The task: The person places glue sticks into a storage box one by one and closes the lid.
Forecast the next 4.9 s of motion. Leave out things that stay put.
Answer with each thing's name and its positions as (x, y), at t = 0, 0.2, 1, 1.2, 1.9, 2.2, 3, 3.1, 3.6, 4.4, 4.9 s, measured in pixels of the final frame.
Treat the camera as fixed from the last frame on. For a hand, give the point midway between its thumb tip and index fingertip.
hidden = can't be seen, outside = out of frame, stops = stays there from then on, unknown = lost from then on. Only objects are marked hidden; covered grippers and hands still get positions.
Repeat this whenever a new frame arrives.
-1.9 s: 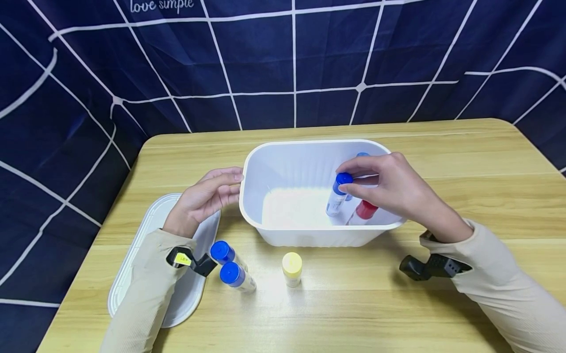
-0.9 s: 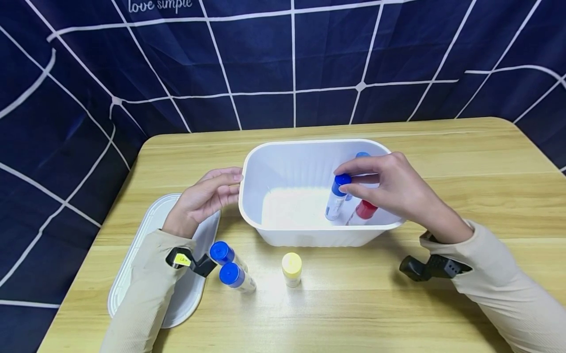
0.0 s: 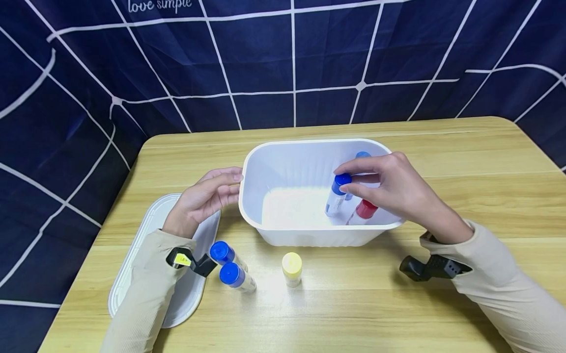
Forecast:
blue-capped glue stick: (229, 258) (229, 258) (229, 258) (229, 258) (229, 258) (229, 258) (229, 258) (229, 257) (230, 255) (224, 247) (227, 231)
left hand: (252, 175) (252, 176) (252, 176) (252, 175) (251, 177) (233, 196) (231, 258) (233, 257) (238, 256) (228, 245) (230, 227)
right hand: (347, 183) (347, 184) (408, 153) (414, 158) (412, 173) (410, 174) unknown

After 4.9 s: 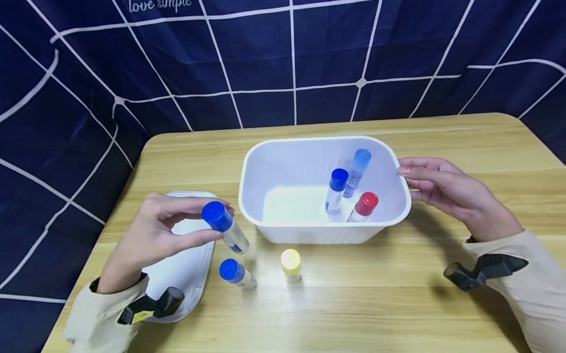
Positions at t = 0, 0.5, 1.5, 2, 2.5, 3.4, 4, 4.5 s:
blue-capped glue stick: (226, 228) (226, 221) (233, 200) (244, 180) (265, 175) (276, 171) (277, 176) (273, 177)
left hand: (230, 224) (226, 215) (226, 187) (246, 167) (270, 166) (289, 160) (287, 168) (283, 169)

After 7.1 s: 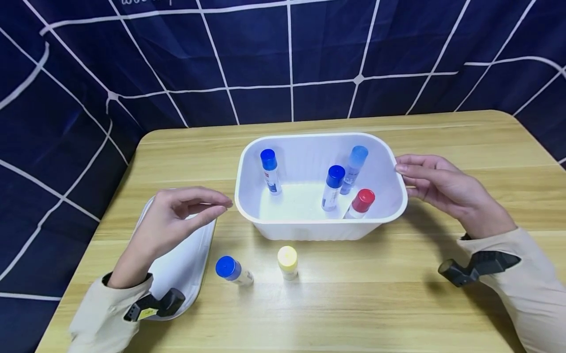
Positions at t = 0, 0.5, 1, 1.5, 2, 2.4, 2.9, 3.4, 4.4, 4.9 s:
blue-capped glue stick: (235, 272) (235, 272) (235, 272) (235, 272) (236, 269) (234, 266) (227, 254) (230, 219) (262, 180) (265, 178)
left hand: (230, 207) (223, 226) (227, 249) (238, 270) (240, 268) (239, 265) (232, 255) (229, 212) (262, 170) (266, 168)

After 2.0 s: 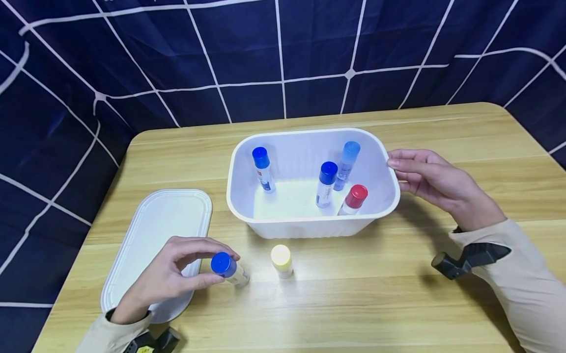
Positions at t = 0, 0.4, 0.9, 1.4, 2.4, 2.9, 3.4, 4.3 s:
blue-capped glue stick: (230, 270) (227, 267) (219, 255) (219, 220) (253, 179) (256, 177) (259, 180) (267, 193)
left hand: (234, 268) (233, 266) (224, 255) (218, 213) (251, 169) (256, 167) (261, 175) (277, 183)

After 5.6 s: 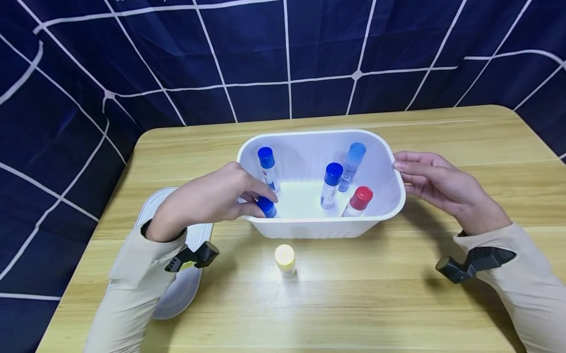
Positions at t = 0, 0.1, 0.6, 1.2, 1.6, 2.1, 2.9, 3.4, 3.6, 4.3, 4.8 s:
left hand: (277, 214) (275, 214) (280, 209) (257, 186) (247, 200) (262, 254) (288, 263) (297, 264) (298, 262) (299, 260) (300, 255)

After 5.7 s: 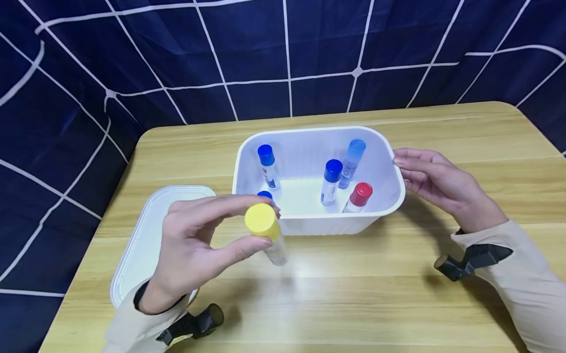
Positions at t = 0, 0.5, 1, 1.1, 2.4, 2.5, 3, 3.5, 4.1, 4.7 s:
yellow-capped glue stick: (267, 233) (274, 208) (275, 183) (275, 181) (288, 166) (289, 167) (293, 169) (295, 176) (292, 183) (289, 184)
left hand: (276, 224) (275, 192) (277, 164) (277, 162) (294, 150) (295, 151) (299, 154) (307, 166) (304, 175) (302, 176)

